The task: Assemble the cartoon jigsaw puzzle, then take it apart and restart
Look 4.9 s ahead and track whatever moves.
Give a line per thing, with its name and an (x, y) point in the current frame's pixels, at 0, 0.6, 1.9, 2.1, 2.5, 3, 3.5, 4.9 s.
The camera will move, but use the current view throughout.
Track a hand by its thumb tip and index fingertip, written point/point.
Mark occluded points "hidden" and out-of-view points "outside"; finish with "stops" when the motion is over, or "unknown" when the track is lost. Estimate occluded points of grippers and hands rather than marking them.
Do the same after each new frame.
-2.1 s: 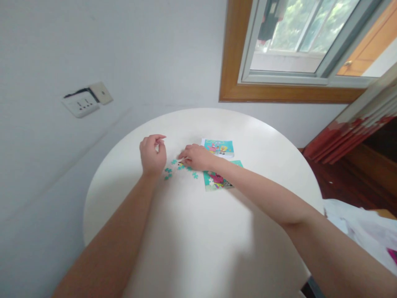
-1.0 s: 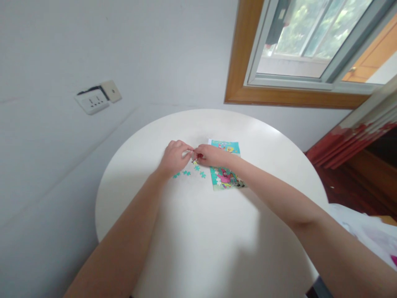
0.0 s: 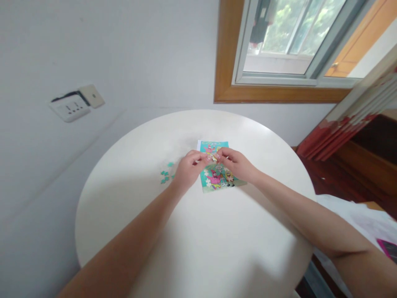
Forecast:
yellow cartoon puzzle piece: (213, 158) (224, 168) (231, 173) stops
left hand: (209, 158)/(211, 161) (222, 172)/(222, 176) (223, 183)/(225, 179) (223, 183)/(229, 178) (222, 183)/(229, 179) (222, 182)/(230, 181) (221, 180)/(228, 177) (164, 157)/(171, 158)
right hand: (216, 156)/(218, 164) (227, 167)/(229, 171) (234, 168)/(234, 172) (233, 172)/(233, 176) (234, 172)/(234, 177) (238, 164)/(237, 170) (240, 171)/(242, 177) (210, 174)/(203, 174)

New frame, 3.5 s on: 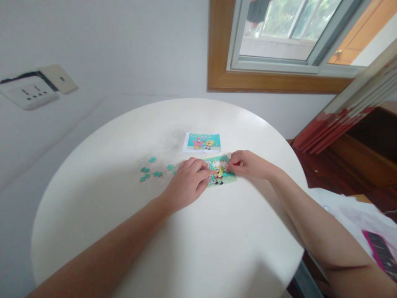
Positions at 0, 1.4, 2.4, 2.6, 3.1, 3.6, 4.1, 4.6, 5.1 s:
teal puzzle piece: (158, 175) (158, 175) (158, 175) (161, 175) (191, 160) (226, 158) (224, 167) stops
left hand: (208, 178)/(216, 175) (144, 152)/(154, 154) (152, 169)/(156, 172) (151, 173)/(155, 178) (188, 158)/(189, 164) (210, 181)/(220, 175) (209, 183)/(223, 177) stops
right hand: (229, 168)/(232, 175) (195, 172)/(188, 171) (167, 176)/(163, 174) (166, 175)/(163, 174) (194, 167)/(194, 159) (228, 160)/(225, 160) (226, 166)/(224, 168) (225, 166)/(221, 165) (224, 166)/(221, 163)

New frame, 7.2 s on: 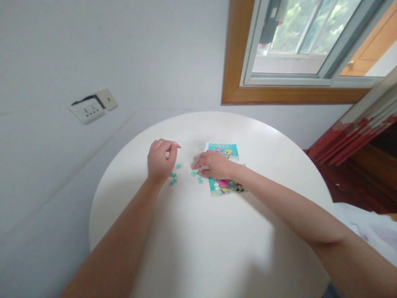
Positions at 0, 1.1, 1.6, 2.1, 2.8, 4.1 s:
teal puzzle piece: (200, 180) (200, 180) (201, 181) (201, 176) (215, 169) (214, 175)
left hand: (175, 145)/(180, 148) (192, 160)/(193, 164) (197, 174)/(198, 176) (199, 176)/(199, 177) (208, 176)/(211, 171) (208, 177)/(210, 171)
right hand: (202, 171)/(195, 170) (207, 182)/(204, 180) (207, 182)/(203, 181) (208, 175)/(203, 175) (220, 172)/(216, 168) (219, 176)/(217, 172)

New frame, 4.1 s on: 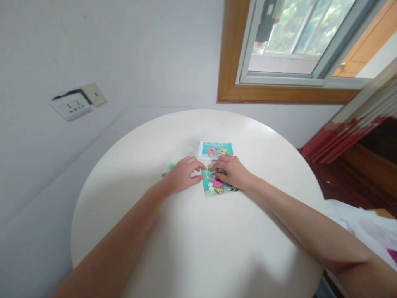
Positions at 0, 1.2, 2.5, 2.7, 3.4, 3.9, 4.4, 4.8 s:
left hand: (202, 177)/(204, 171) (202, 176)/(204, 171) (202, 177)/(205, 171) (202, 176)/(205, 171) (202, 177)/(205, 171) (157, 142)/(165, 137) (147, 144)/(157, 138) (148, 143)/(157, 138)
right hand: (213, 176)/(211, 172) (217, 174)/(210, 174) (218, 174)/(207, 173) (218, 173)/(207, 173) (222, 172)/(211, 176) (210, 169)/(198, 168) (174, 175)/(166, 172) (171, 174)/(163, 174)

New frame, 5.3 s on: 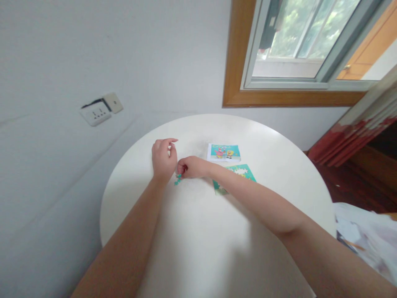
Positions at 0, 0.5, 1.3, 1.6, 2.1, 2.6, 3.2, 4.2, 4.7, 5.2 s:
teal puzzle piece: (179, 175) (232, 159) (219, 181) stops
left hand: (172, 146)/(178, 141) (197, 152)/(201, 146) (217, 185)/(219, 179) (217, 188)/(218, 180) (216, 188)/(217, 179) (216, 188)/(220, 177) (216, 188)/(220, 177) (216, 188)/(220, 178) (217, 186)/(220, 177) (179, 149)/(185, 146)
right hand: (181, 178)/(179, 176) (234, 162)/(233, 159) (224, 183)/(219, 184) (222, 182)/(217, 184) (220, 185)/(218, 185) (226, 176)/(227, 182) (223, 181)/(225, 185) (224, 184)/(229, 190) (225, 182)/(232, 189) (223, 177)/(232, 185)

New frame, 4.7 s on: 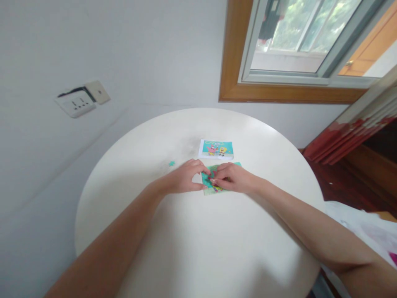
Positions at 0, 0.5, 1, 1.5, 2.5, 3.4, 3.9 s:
teal puzzle piece: hidden (163, 183) (163, 183) (165, 181) (235, 164) (231, 165) (230, 164)
left hand: (205, 186)/(209, 177) (166, 145)/(173, 142) (156, 145)/(166, 140) (156, 145)/(165, 139) (223, 185)/(234, 178) (227, 190)/(236, 181) (227, 191)/(235, 180)
right hand: (213, 182)/(221, 189) (212, 177)/(221, 185) (168, 183)/(163, 179) (168, 182)/(166, 185) (236, 164)/(237, 165) (233, 168)/(230, 166) (232, 168)/(230, 164)

